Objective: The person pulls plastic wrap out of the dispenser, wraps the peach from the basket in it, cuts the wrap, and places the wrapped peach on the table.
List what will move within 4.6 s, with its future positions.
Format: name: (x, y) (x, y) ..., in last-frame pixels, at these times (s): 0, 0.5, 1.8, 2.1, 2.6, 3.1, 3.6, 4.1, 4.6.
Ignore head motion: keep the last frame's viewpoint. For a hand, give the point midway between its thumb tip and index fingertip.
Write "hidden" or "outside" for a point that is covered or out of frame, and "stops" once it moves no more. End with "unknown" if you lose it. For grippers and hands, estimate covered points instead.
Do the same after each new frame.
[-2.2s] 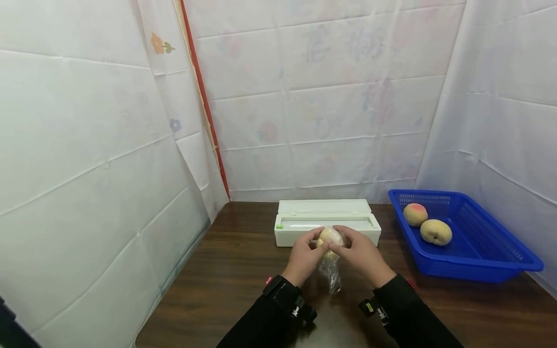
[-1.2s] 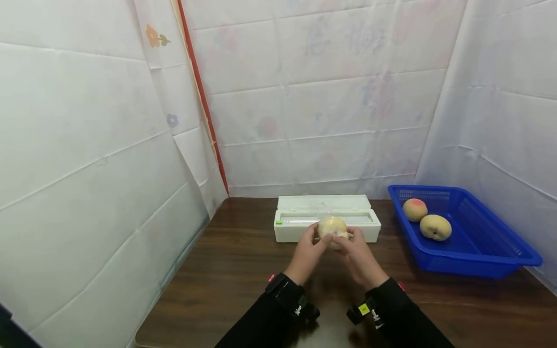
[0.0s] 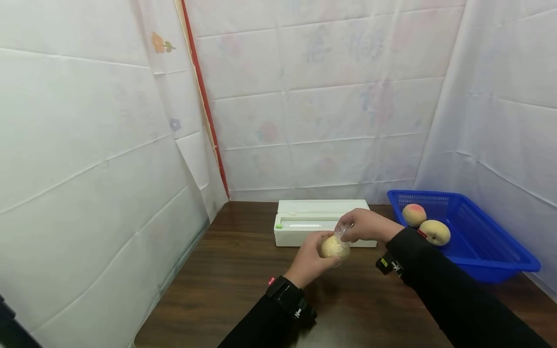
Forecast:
left hand: (332, 247) (330, 243) (319, 228) (317, 229) (316, 231) (316, 234) (319, 233) (321, 234) (328, 235)
right hand: (331, 238) (330, 235) (320, 232) (311, 245) (310, 249) (309, 245) (319, 233) (325, 229) (341, 230)

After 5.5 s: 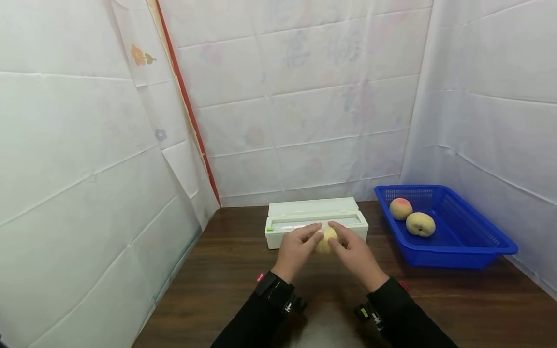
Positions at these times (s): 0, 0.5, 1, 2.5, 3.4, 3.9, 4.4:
peach in clear plastic wrap: (326, 240) (326, 247) (327, 248) (330, 244) (328, 242) (329, 251) (331, 262)
left hand: (316, 230) (319, 235) (319, 236) (321, 240) (320, 240) (321, 252) (322, 264)
right hand: (322, 231) (320, 238) (321, 239) (332, 233) (327, 238) (327, 250) (329, 260)

